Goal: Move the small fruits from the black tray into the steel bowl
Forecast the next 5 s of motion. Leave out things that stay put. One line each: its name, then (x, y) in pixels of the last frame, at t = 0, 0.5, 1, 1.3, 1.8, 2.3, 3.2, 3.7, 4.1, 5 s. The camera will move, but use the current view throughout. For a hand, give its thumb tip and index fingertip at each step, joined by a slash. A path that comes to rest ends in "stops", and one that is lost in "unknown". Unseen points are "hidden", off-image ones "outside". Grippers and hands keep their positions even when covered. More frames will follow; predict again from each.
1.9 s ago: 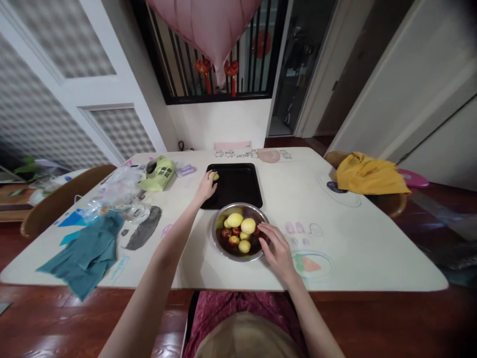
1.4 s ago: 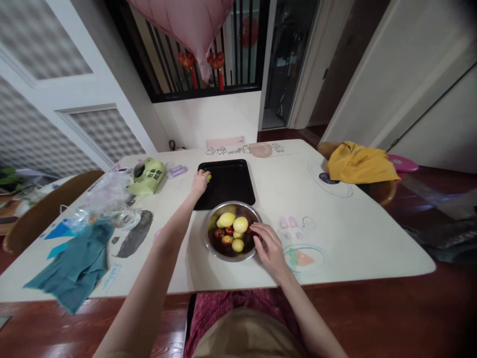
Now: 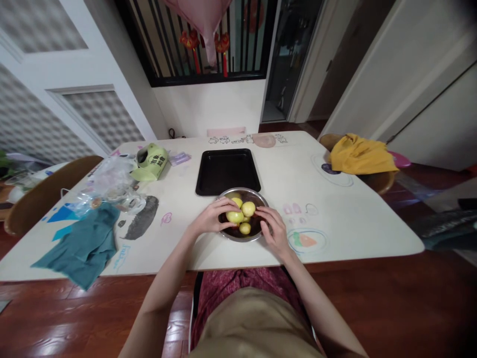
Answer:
steel bowl: (242, 215) (242, 215) (242, 215) (242, 215) (242, 215) (242, 215) (242, 215) (244, 211) (239, 191) (239, 169)
large yellow lemon: (235, 216) (234, 217) (234, 216) (234, 216) (234, 216) (234, 216) (235, 216) (236, 214) (231, 197) (226, 180)
large yellow lemon: (248, 209) (248, 209) (248, 209) (248, 209) (248, 209) (248, 209) (248, 208) (248, 204) (241, 184) (233, 173)
left hand: (238, 226)/(242, 213) (239, 228)/(243, 214) (235, 227)/(238, 205) (215, 189)/(216, 186) (213, 188)/(217, 190) (217, 192)/(222, 194) (230, 203)/(234, 199) (246, 227)/(247, 201) (242, 202)/(238, 177) (232, 183)/(229, 171)
right hand: (262, 221)/(254, 214) (261, 222)/(253, 213) (262, 222)/(253, 214) (269, 220)/(258, 214) (271, 215)/(265, 209) (270, 214)/(268, 208) (259, 219)/(259, 216) (264, 212)/(261, 211) (257, 188)/(252, 187) (244, 157)/(246, 161)

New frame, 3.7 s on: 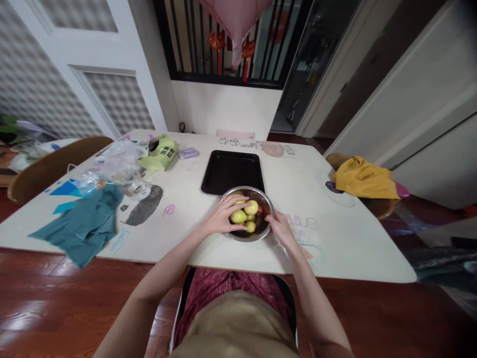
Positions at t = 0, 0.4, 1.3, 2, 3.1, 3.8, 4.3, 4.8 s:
steel bowl: (247, 214) (245, 194) (247, 172) hidden (251, 229) (251, 229) (251, 229) (248, 217)
large yellow lemon: (238, 216) (236, 198) (233, 181) (230, 172) (226, 182) (220, 176) (224, 160) (227, 159)
large yellow lemon: hidden hidden hidden (213, 172) (212, 179) (213, 167) (216, 164) (218, 163)
large yellow lemon: (252, 208) (248, 187) (240, 175) hidden (232, 165) (233, 165) (238, 167) (240, 169)
small red fruit: hidden hidden hidden hidden hidden hidden (236, 189) (224, 187)
small yellow-green fruit: hidden hidden hidden hidden hidden hidden (240, 161) (259, 162)
left hand: (247, 229)/(252, 205) (247, 205)/(247, 180) (238, 185)/(237, 173) (240, 189)/(242, 178) (222, 192)/(217, 182) (224, 184)/(214, 172) (213, 185)/(205, 170) (209, 179)/(204, 167)
right hand: (266, 218)/(262, 216) (262, 194)/(257, 192) (254, 162)/(255, 166) unknown

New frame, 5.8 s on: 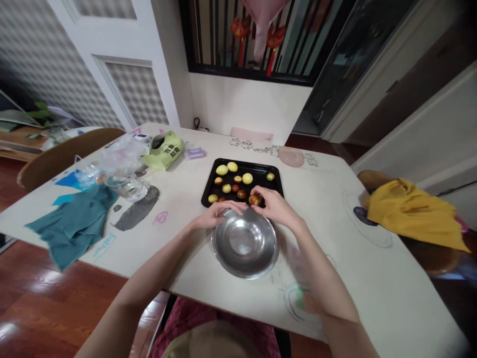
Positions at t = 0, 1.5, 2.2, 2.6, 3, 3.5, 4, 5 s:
small red-yellow mottled fruit: (255, 200) (239, 227) stops
small green-brown mottled fruit: (241, 195) (243, 194) (248, 197) (250, 195) (230, 223) stops
small red fruit: (222, 200) (222, 200) (224, 198) (223, 196) (222, 197) (221, 202) (221, 202) (234, 211)
left hand: (234, 220)/(242, 216) (226, 204)/(230, 198) (222, 195)/(228, 194) (227, 205)/(233, 209) (217, 191)/(222, 195) (225, 200)/(229, 194) (226, 205)/(228, 199) (234, 219)/(238, 207)
right hand: (253, 205)/(250, 198) (250, 198)/(242, 196) (250, 203)/(244, 196) (249, 202)/(243, 194) (230, 229)/(225, 225) (231, 230)/(226, 224) (238, 219)/(231, 213) (229, 218)/(232, 212)

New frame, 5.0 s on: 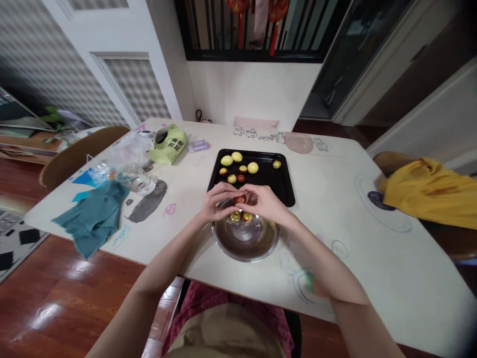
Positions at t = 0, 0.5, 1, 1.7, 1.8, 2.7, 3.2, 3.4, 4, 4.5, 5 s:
small red fruit: (240, 200) (233, 232) stops
small yellow-green fruit: (277, 164) (277, 164) (277, 164) hidden hidden (275, 174) (255, 211) (260, 221) (256, 226) (244, 237) (244, 237)
left hand: (240, 208)/(243, 196) (219, 195)/(230, 198) (220, 195)/(228, 199) (230, 198)/(234, 203) (230, 198)/(234, 203) (231, 199)/(235, 203) (230, 199)/(234, 204) (230, 198)/(233, 204) (232, 198)/(234, 204) (230, 188)/(232, 194) (228, 186)/(232, 177)
right hand: (235, 207)/(237, 201) (235, 235)/(229, 235) (245, 201)/(241, 199) (276, 177)/(271, 161) (276, 176)/(271, 162) (276, 177)/(269, 171) (258, 215)/(248, 215) (266, 224)/(254, 226) (265, 224)/(254, 227) (256, 215)/(249, 216) (257, 185)/(240, 173)

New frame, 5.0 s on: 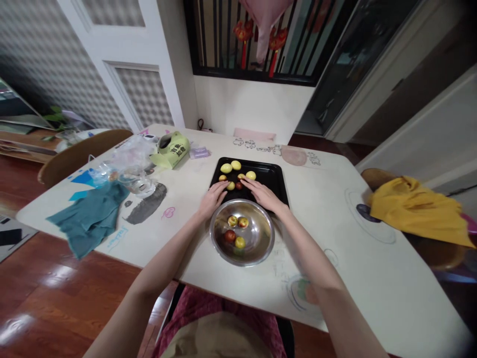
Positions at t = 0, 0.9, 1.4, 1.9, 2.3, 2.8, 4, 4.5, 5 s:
small dark red fruit: (239, 185) (242, 189) (249, 193) (238, 226) (238, 230) hidden (241, 230) stops
left hand: (227, 192)/(231, 184) (225, 192)/(233, 185) (231, 207)/(241, 205) (231, 207)/(239, 208) (231, 206)/(239, 208) (231, 206)/(239, 208) (234, 193)/(239, 182) (232, 189)/(235, 183) (240, 198)/(241, 189)
right hand: (254, 193)/(238, 180) (247, 196)/(237, 189) (252, 197)/(245, 193) (240, 229)/(233, 230) (241, 234)/(233, 235) (240, 234)/(234, 235) (273, 219)/(264, 216) stops

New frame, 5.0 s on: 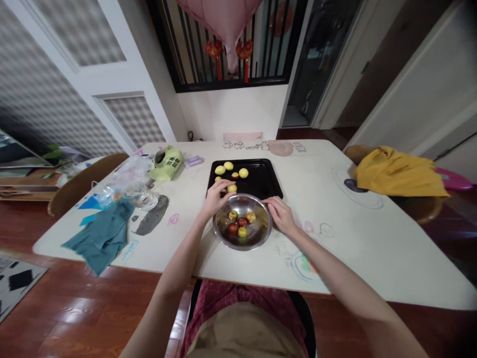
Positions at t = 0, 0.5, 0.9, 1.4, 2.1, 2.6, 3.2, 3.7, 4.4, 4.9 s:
small yellow fruit: (232, 188) (242, 211) stops
small orange-yellow fruit: (218, 179) (218, 179) (218, 179) (218, 179) (219, 179) (221, 180) (248, 199) (250, 206) (250, 224) (250, 224)
left hand: (235, 192)/(236, 185) (243, 218)/(248, 208) (243, 216)/(247, 212) (237, 199)/(240, 197) (220, 182)/(224, 177) (222, 183)/(226, 179) (249, 205)/(254, 202) (251, 214)/(257, 209) (251, 217)/(256, 214) (240, 202)/(246, 199)

